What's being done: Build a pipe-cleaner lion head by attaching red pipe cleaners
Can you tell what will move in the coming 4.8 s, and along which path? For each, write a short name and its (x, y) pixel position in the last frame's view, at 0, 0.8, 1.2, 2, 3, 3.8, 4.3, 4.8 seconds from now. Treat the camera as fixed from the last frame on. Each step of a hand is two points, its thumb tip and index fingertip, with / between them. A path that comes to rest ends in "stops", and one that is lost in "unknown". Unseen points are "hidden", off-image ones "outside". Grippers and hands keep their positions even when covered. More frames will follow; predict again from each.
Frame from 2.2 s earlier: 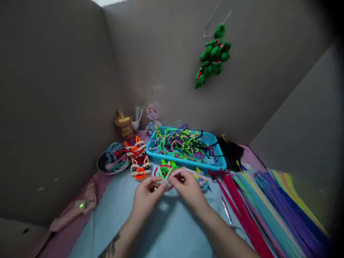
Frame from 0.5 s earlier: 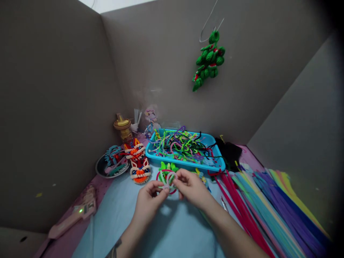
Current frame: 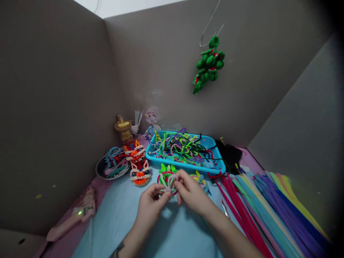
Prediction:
left hand: (172, 193)/(166, 190) (171, 191)/(167, 190) (172, 192)/(167, 189) (169, 193)/(168, 190) (167, 188)/(163, 186) (166, 188)/(160, 186) (169, 190)/(165, 188) (172, 192)/(166, 189)
right hand: (174, 183)/(174, 185) (170, 194)/(168, 173) (173, 193)/(169, 176) (176, 195)/(169, 177) (174, 196)/(167, 169) (165, 203)/(165, 200) (172, 187)/(168, 189) (172, 188)/(170, 192)

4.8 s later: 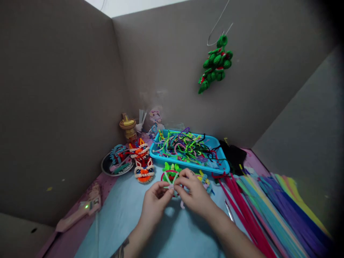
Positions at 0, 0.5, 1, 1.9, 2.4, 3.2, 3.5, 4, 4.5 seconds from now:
red, mint and pink pipe-cleaner frame: (171, 183) (171, 181) (168, 180) (178, 189) (172, 182) stops
left hand: (176, 189)/(170, 186) (175, 187)/(168, 184) (168, 182)/(161, 181) (180, 192)/(173, 188) (172, 187)/(167, 182) (169, 184)/(164, 184) (170, 185)/(164, 184) (172, 188)/(167, 186) (175, 188)/(168, 186)
right hand: (176, 186)/(174, 190) (181, 183)/(177, 186) (173, 193)/(174, 197) (181, 179)/(180, 180) (177, 183)/(174, 183) (175, 188)/(170, 191) (173, 185)/(174, 190) (176, 186)/(176, 190) (177, 185)/(175, 187)

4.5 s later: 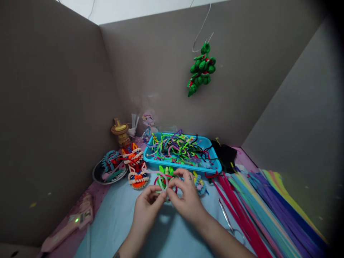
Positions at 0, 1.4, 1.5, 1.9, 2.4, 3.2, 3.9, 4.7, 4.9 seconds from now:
red, mint and pink pipe-cleaner frame: (165, 187) (163, 188) (163, 188) (163, 188) (176, 200) (167, 190) (165, 188) (163, 184) (163, 184)
left hand: (168, 193)/(162, 191) (167, 192)/(161, 189) (167, 193)/(161, 189) (166, 193)/(160, 189) (174, 202)/(171, 196) (166, 193)/(161, 187) (165, 195)/(162, 189) (165, 191)/(158, 186) (167, 191)/(159, 185)
right hand: (171, 189)/(169, 191) (168, 188)/(171, 193) (168, 187)/(170, 193) (166, 187)/(168, 195) (184, 180)/(175, 181) (180, 187)/(176, 190) (171, 187)/(173, 188) (167, 195)/(163, 182) (167, 196)/(163, 186)

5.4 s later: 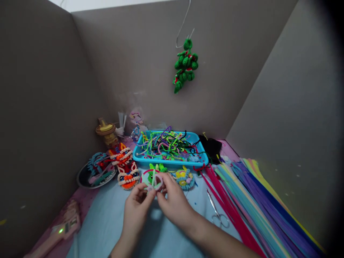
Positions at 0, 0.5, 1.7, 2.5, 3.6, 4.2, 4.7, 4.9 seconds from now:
red, mint and pink pipe-cleaner frame: (153, 183) (145, 179) (154, 187) (150, 184) (152, 185) stops
left hand: (156, 190)/(149, 185) (145, 185)/(139, 183) (156, 190)/(152, 187) (151, 188)/(148, 184) (152, 187)/(149, 183) (156, 191)/(151, 187) (154, 190)/(149, 183) (156, 190)/(150, 183)
right hand: (161, 192)/(153, 178) (158, 212)/(149, 211) (159, 184)/(154, 188) (161, 191)/(152, 188) (160, 187)/(155, 185) (158, 187)/(160, 191) (162, 180)/(160, 183) (159, 184)/(158, 187)

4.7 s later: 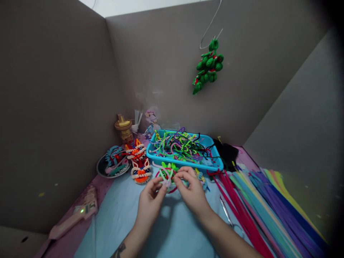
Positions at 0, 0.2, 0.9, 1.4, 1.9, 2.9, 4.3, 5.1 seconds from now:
red, mint and pink pipe-cleaner frame: (167, 181) (168, 182) (165, 182) (166, 183) (169, 184) (170, 181) (175, 192) (166, 182)
left hand: (169, 186)/(163, 180) (170, 186)/(164, 179) (169, 185)/(161, 183) (169, 186)/(159, 182) (168, 185)/(161, 181) (166, 185)/(161, 177) (177, 194)/(173, 188) (169, 189)/(167, 185)
right hand: (176, 178)/(174, 181) (172, 182)/(172, 184) (172, 185)/(170, 187) (172, 185)/(169, 188) (176, 177)/(175, 180) (174, 175)/(175, 181) (181, 178)/(174, 179) (178, 187)/(169, 189)

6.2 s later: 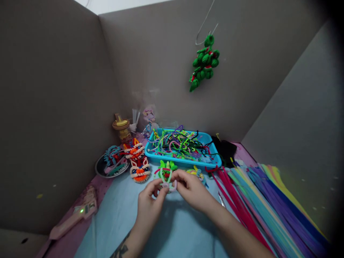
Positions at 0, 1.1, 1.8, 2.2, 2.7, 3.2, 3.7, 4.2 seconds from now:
red, mint and pink pipe-cleaner frame: (166, 181) (161, 179) (164, 180) (165, 183) (167, 184) (157, 176) (161, 181) (162, 178)
left hand: (166, 187)/(164, 182) (162, 181)/(158, 176) (167, 184)/(163, 180) (168, 185)/(163, 181) (170, 187)/(166, 183) (157, 176)/(154, 177) (161, 179)/(157, 179) (164, 180)/(162, 177)
right hand: (176, 184)/(170, 184) (169, 188)/(163, 183) (169, 183)/(166, 184) (169, 182)/(167, 184) (172, 183)/(170, 190) (172, 188)/(171, 191) (170, 193)/(165, 200) (171, 184)/(169, 175)

